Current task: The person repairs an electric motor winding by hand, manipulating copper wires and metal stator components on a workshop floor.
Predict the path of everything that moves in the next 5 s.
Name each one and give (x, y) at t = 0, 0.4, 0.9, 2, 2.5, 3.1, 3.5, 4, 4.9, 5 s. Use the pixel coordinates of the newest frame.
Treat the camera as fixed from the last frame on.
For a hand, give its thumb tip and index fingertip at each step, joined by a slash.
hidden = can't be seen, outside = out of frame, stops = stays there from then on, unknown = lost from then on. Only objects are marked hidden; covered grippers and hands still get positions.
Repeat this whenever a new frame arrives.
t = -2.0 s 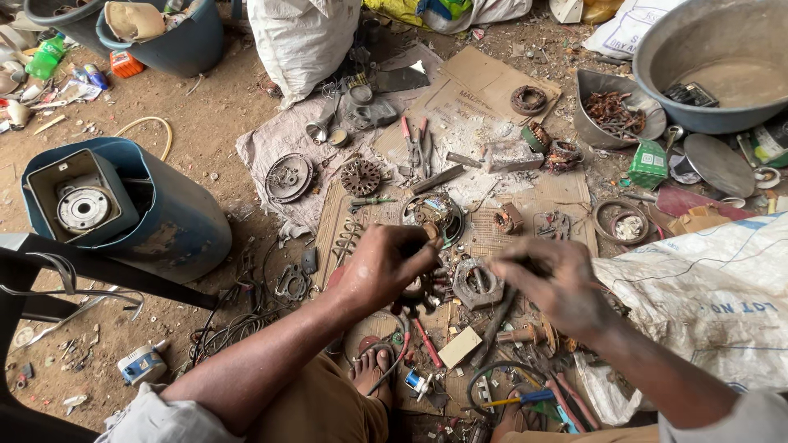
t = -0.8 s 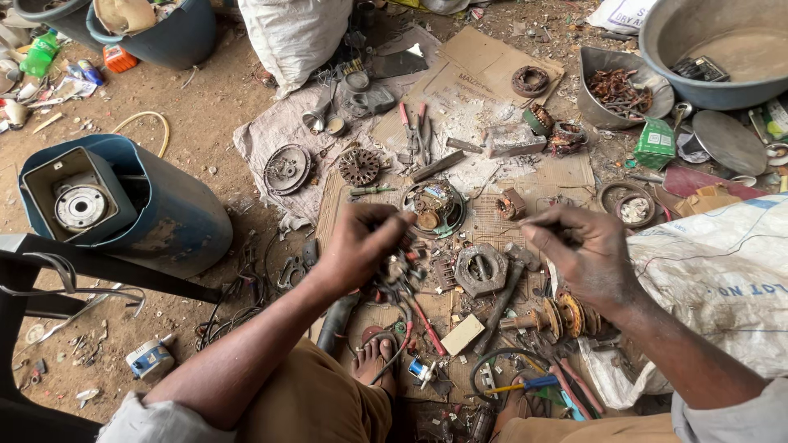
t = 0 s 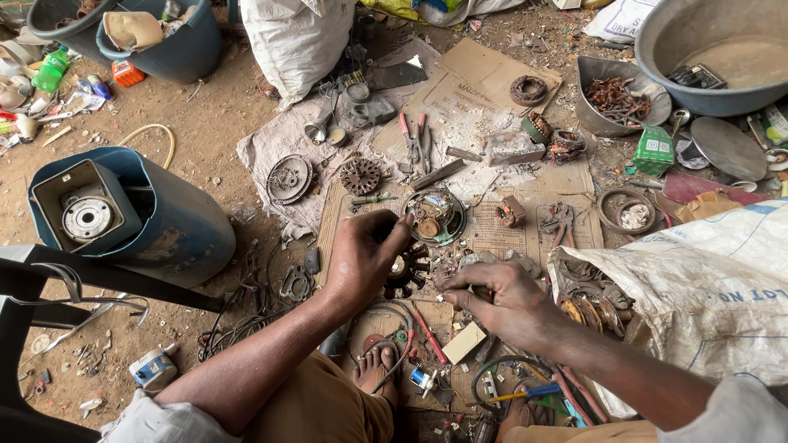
toothed motor stator with copper windings: (399, 265) (404, 276) (397, 279) (409, 297) (401, 282) (392, 282) (394, 284) (402, 291) (401, 295) (398, 298)
left hand: (408, 221)/(405, 241) (419, 235)/(414, 242) (413, 233)/(407, 257) (428, 255)/(421, 281) (418, 241)/(413, 269) (409, 237)/(408, 251) (411, 241)/(410, 255) (415, 249)/(408, 265) (422, 252)/(419, 270) (416, 252)/(412, 270)
right hand: (448, 299)/(438, 288) (479, 307)/(482, 307) (496, 272)/(492, 269) (444, 298)/(435, 290) (464, 300)/(450, 293) (495, 304)/(480, 297) (504, 287)/(491, 286) (453, 301)/(449, 297) (472, 319)/(454, 317) (490, 334)/(465, 331)

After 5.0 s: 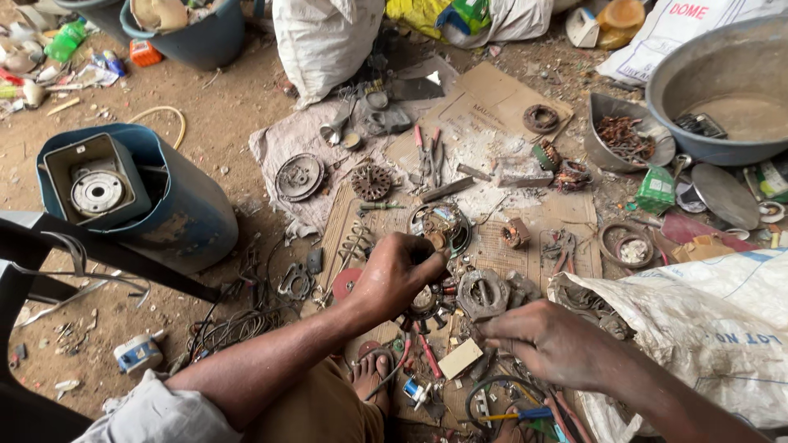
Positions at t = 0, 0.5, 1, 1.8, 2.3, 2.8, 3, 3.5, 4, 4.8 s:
toothed motor stator with copper windings: (421, 299) (394, 296) (419, 307) (459, 288) (471, 320) (475, 336) (480, 339) (452, 328) (444, 316) (592, 356)
left hand: (444, 256)/(436, 273) (429, 264)/(416, 285) (460, 313)/(440, 293) (501, 259)/(473, 263) (511, 293)/(476, 302) (517, 310)/(491, 310) (518, 315)/(496, 312) (489, 295)/(475, 298) (472, 277)/(460, 292) (637, 353)/(604, 344)
right hand: (505, 344)/(480, 339) (483, 299)/(475, 292) (580, 332)/(594, 315) (523, 273)/(506, 260) (556, 315)/(538, 303) (556, 323)/(531, 308) (526, 315)/(514, 308) (526, 280)/(517, 271) (494, 332)/(488, 314) (581, 289)/(577, 266)

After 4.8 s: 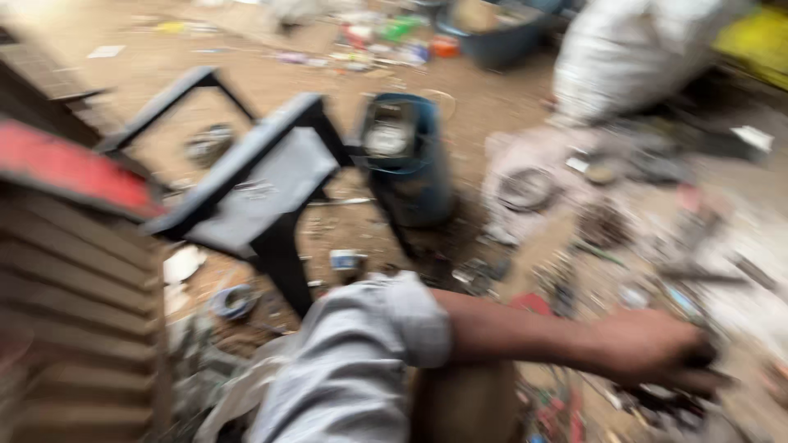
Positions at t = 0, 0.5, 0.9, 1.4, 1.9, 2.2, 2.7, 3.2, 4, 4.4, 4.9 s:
toothed motor stator with copper windings: (665, 388) (490, 309) (494, 311) (488, 311) (500, 315) (493, 311) (486, 309) (496, 320) (486, 304) (476, 293) (485, 306)
left hand: (723, 394)/(681, 377) (529, 272)/(517, 283) (527, 276)/(511, 285) (529, 284)/(514, 290) (536, 276)/(521, 291) (529, 280)/(511, 289) (518, 283)/(502, 289) (534, 283)/(517, 296) (518, 272)/(502, 283) (502, 258)/(493, 268) (521, 275)/(509, 288)
right hand: (659, 313)/(657, 287) (550, 345)/(546, 300) (561, 331)/(545, 319) (587, 337)/(589, 349) (542, 336)/(538, 322) (562, 329)/(551, 321) (582, 352)/(569, 346) (541, 336)/(536, 321) (585, 350)/(572, 349) (572, 379)/(553, 381) (573, 347)/(557, 327)

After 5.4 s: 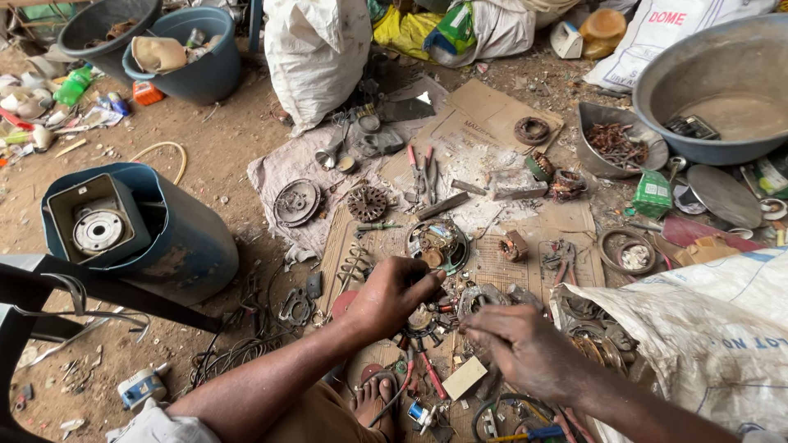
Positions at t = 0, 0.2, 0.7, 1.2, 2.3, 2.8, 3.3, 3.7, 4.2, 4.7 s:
toothed motor stator with copper windings: (419, 317) (420, 329) (417, 328) (413, 333) (416, 320) (413, 318) (401, 313) (407, 326) (416, 318) (415, 317)
left hand: (442, 276)/(434, 290) (448, 295)/(437, 305) (443, 293)/(430, 302) (446, 296)/(441, 306) (441, 281)/(431, 292) (440, 279)/(432, 292) (426, 272)/(423, 284) (442, 289)/(434, 303) (439, 276)/(430, 291) (441, 280)/(430, 287)
right hand: (478, 336)/(463, 333) (486, 304)/(472, 298) (498, 312)/(484, 308) (506, 301)/(492, 291) (470, 342)/(464, 339) (488, 358)/(474, 353) (504, 366)/(496, 369) (521, 295)/(513, 295) (463, 354)/(453, 330) (487, 357)/(476, 357)

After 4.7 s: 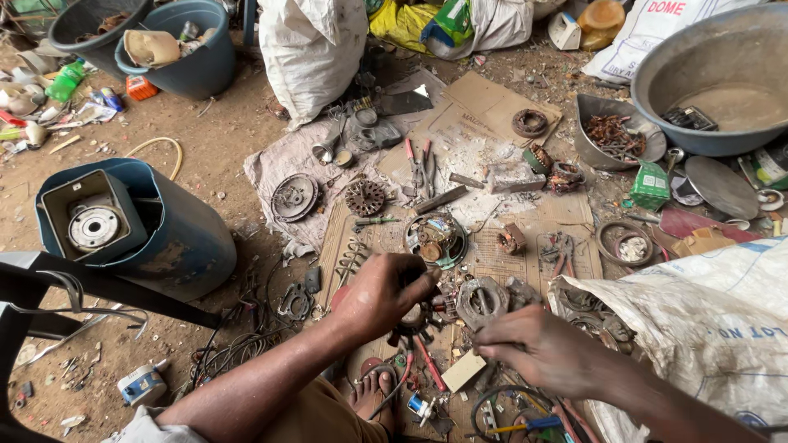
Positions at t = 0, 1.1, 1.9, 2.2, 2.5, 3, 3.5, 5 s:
left hand: (437, 278)/(427, 284) (444, 288)/(435, 301) (442, 288)/(430, 300) (439, 277)/(433, 286) (438, 273)/(426, 283) (435, 278)/(424, 292) stops
right hand: (484, 354)/(473, 354) (480, 343)/(467, 314) (518, 305)/(503, 298) (495, 356)/(488, 354) (462, 332)/(457, 320) (500, 367)/(505, 379) (472, 346)/(466, 304) (467, 341)/(456, 333)

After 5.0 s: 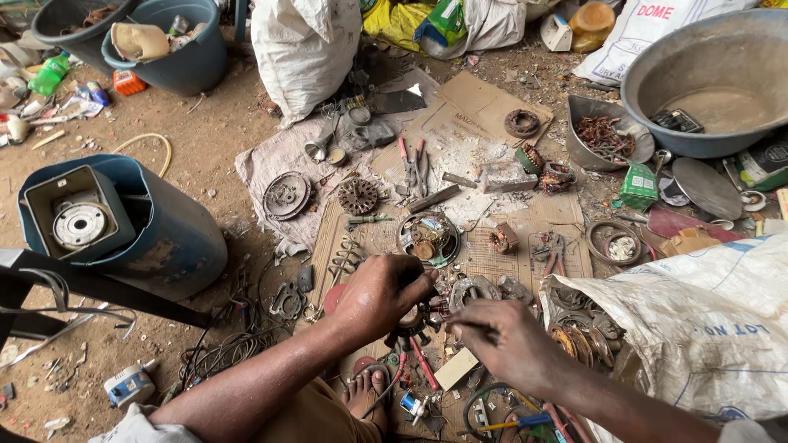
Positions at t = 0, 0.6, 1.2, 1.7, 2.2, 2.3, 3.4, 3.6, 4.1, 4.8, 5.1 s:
toothed motor stator with copper windings: (409, 316) (404, 320) (400, 319) (410, 325) (411, 332) (410, 325) (412, 321) (412, 326) (414, 327) (405, 314) (408, 319)
left hand: (432, 277)/(420, 288) (431, 284)/(418, 295) (430, 287)/(419, 295) (437, 289)/(428, 302) (443, 298)/(432, 309) (442, 284)/(433, 299) (435, 282)/(427, 290) (444, 286)/(434, 300) (445, 300)/(431, 307) (433, 277)/(422, 288) (439, 287)/(426, 295)
right hand: (461, 333)/(449, 326) (488, 322)/(486, 326) (519, 303)/(505, 308) (457, 330)/(449, 317) (477, 304)/(466, 300) (466, 348)/(455, 351) (472, 326)/(467, 324) (469, 322)/(458, 325) (484, 302)/(472, 300) (499, 319)/(489, 278) (472, 324)/(467, 318)

